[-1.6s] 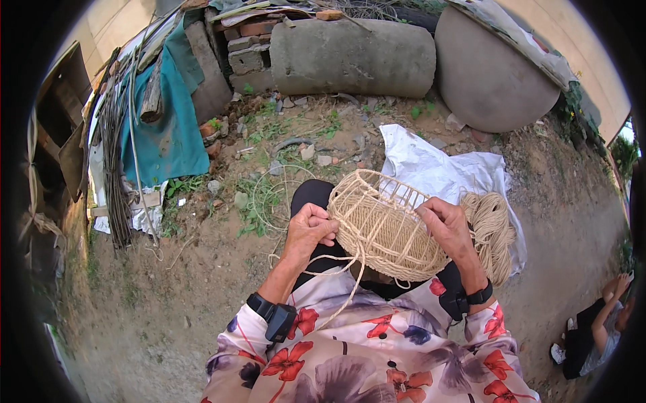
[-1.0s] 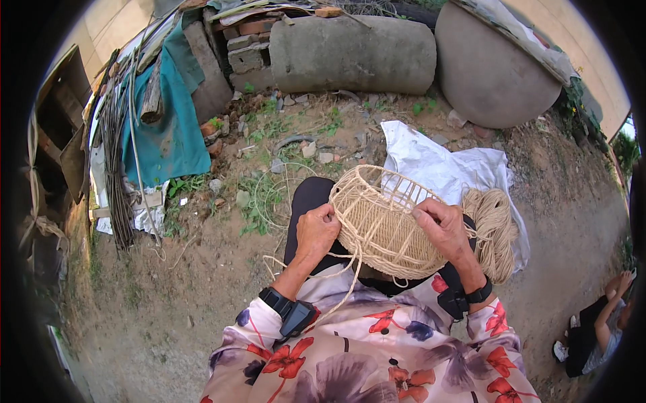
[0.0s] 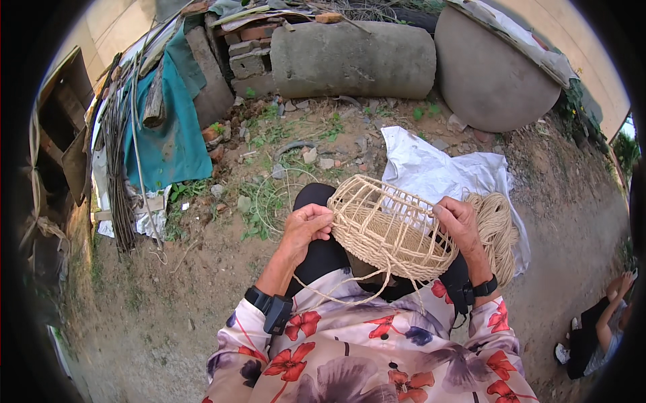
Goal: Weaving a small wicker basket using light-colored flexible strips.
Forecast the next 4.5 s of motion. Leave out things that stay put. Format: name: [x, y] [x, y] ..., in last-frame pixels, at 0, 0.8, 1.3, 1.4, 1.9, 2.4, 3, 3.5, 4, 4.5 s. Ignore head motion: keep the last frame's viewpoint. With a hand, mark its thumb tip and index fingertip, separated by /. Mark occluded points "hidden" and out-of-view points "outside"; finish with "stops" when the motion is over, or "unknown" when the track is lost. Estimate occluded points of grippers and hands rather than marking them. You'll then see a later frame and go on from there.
light-colored weaving cord: [348, 297] [376, 287] [269, 222] [252, 229] [313, 218] [295, 221] [300, 232] [312, 190] [325, 243] [318, 203]
left hand: [330, 214]/[329, 211] [341, 219]/[335, 225] [225, 216]/[222, 219] [204, 225]/[197, 225] [299, 219]/[299, 226] [259, 228]/[258, 239] [284, 204]/[292, 204] [336, 220]/[337, 222] [336, 216]/[333, 217] [331, 217]/[329, 215]
right hand: [436, 207]/[435, 220] [443, 199]/[441, 213] [436, 196]/[438, 212] [437, 198]/[439, 213] [438, 199]/[437, 212] [440, 197]/[438, 209] [444, 198]/[440, 210] [441, 200]/[435, 211] [439, 200]/[434, 211] [436, 204]/[431, 213]

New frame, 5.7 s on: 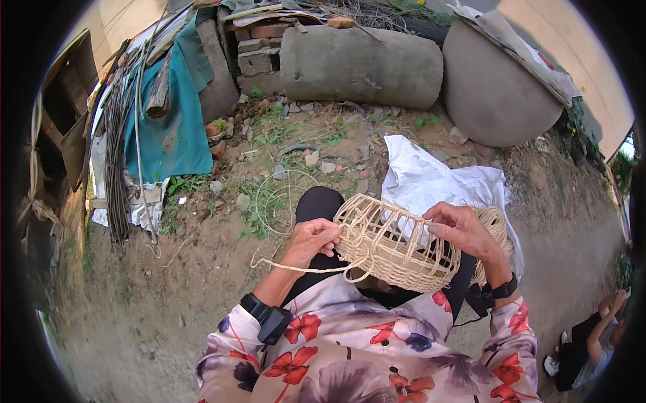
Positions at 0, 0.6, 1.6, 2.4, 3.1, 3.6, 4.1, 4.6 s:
small woven wicker basket: [398, 244] [400, 243] [396, 239] [397, 240] [385, 241] [392, 237] [397, 243] [395, 236]
light-colored weaving cord: [308, 270] [315, 265] [297, 306] [303, 253] [325, 308] [329, 312] [332, 307] [326, 291]
left hand: [336, 229]/[338, 231] [343, 229]/[342, 233] [313, 218]/[318, 218] [338, 219]/[334, 226] [347, 238]/[344, 241] [353, 239]/[350, 244] [356, 234]/[343, 240] [353, 233]/[353, 242]
right hand: [430, 228]/[427, 223] [435, 225]/[431, 218] [450, 216]/[442, 217] [441, 230]/[435, 222] [393, 221]/[394, 224] [394, 214]/[397, 219] [366, 229]/[365, 222] [370, 246]/[370, 239]

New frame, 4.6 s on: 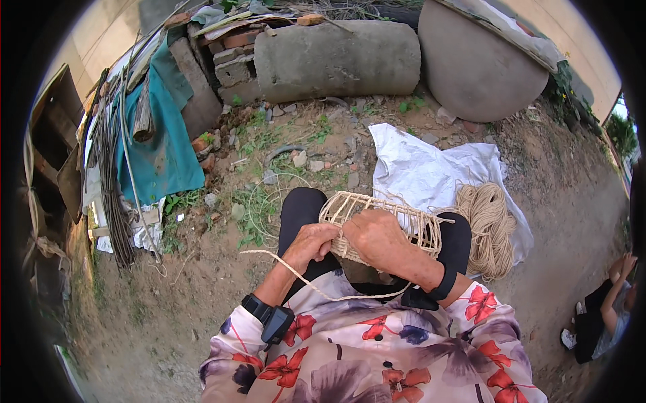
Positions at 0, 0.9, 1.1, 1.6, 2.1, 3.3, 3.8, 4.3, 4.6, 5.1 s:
light-colored weaving cord: [318, 290] [316, 295] [300, 214] [278, 217] [272, 213] [265, 235] [278, 210] [283, 254] [319, 273] [323, 274]
left hand: [339, 230]/[340, 239] [310, 226]/[308, 225] [284, 218]/[283, 213] [250, 215]/[250, 214] [311, 231]/[311, 228] [324, 228]/[319, 228] [321, 223]/[316, 223] [307, 216]/[307, 219] [318, 220]/[318, 223] [323, 218]/[320, 219]
right hand: [356, 241]/[355, 234] [395, 203]/[398, 209] [396, 203]/[399, 211] [397, 206]/[399, 212] [398, 207]/[399, 212] [399, 206]/[399, 211] [392, 208]/[394, 212] [413, 204]/[418, 220] [416, 207]/[419, 221] [414, 211]/[417, 224]

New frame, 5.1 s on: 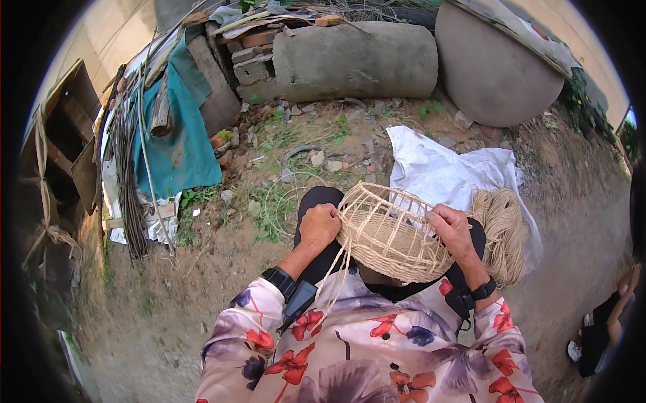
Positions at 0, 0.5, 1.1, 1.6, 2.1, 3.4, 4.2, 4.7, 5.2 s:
light-colored weaving cord: [336, 274] [372, 296] [260, 233] [272, 269] [327, 261] [306, 213] [327, 222] hidden hidden
left hand: [339, 219]/[336, 220] [346, 227]/[344, 231] [219, 231]/[221, 233] [268, 200]/[271, 202] [342, 222]/[342, 225] [326, 209]/[320, 205] [340, 229]/[340, 213] [338, 229]/[338, 210] [330, 218]/[330, 205]
right hand: [429, 215]/[431, 228] [438, 202]/[435, 217] [446, 202]/[441, 213] [432, 205]/[427, 214] [431, 211]/[427, 217] [404, 219]/[404, 218] [429, 203]/[418, 214] stops

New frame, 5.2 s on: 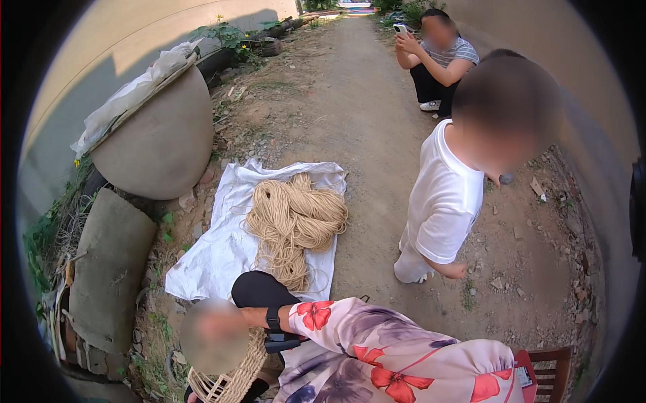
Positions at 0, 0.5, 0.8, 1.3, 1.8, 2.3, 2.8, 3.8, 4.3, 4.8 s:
light-colored weaving cord: hidden hidden hidden [211, 401] outside outside outside outside outside outside
left hand: [208, 401]/[199, 393] [202, 397]/[196, 391] [201, 398]/[197, 393] outside outside outside [213, 393]/[216, 396] [223, 399]/outside outside/[221, 401] outside
right hand: [203, 336]/[211, 343] [202, 336]/[209, 342] [204, 334]/[209, 340] [216, 310]/[222, 318] [214, 313]/[219, 318] [202, 323]/[213, 329] [204, 334]/[213, 336] [221, 356]/[224, 353] [221, 350]/[224, 350] [213, 332]/[218, 336]

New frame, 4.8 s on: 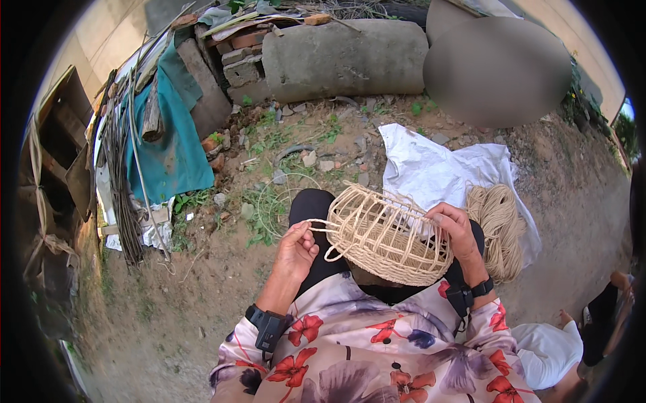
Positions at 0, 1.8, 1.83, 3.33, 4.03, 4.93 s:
light-colored weaving cord: [319, 227] [321, 226] [318, 225] [297, 223] [306, 222] [306, 229]
left hand: [304, 224]/[306, 224] [320, 225]/[315, 227] [317, 225]/[312, 226] [342, 232]/[351, 224] [288, 223]/[284, 230] [288, 205]/[292, 217]
right hand: [436, 217]/[427, 221] [421, 201]/[416, 209] [421, 200]/[416, 208] [396, 253]/[393, 243] [393, 195]/[395, 203] [405, 214]/[403, 220]

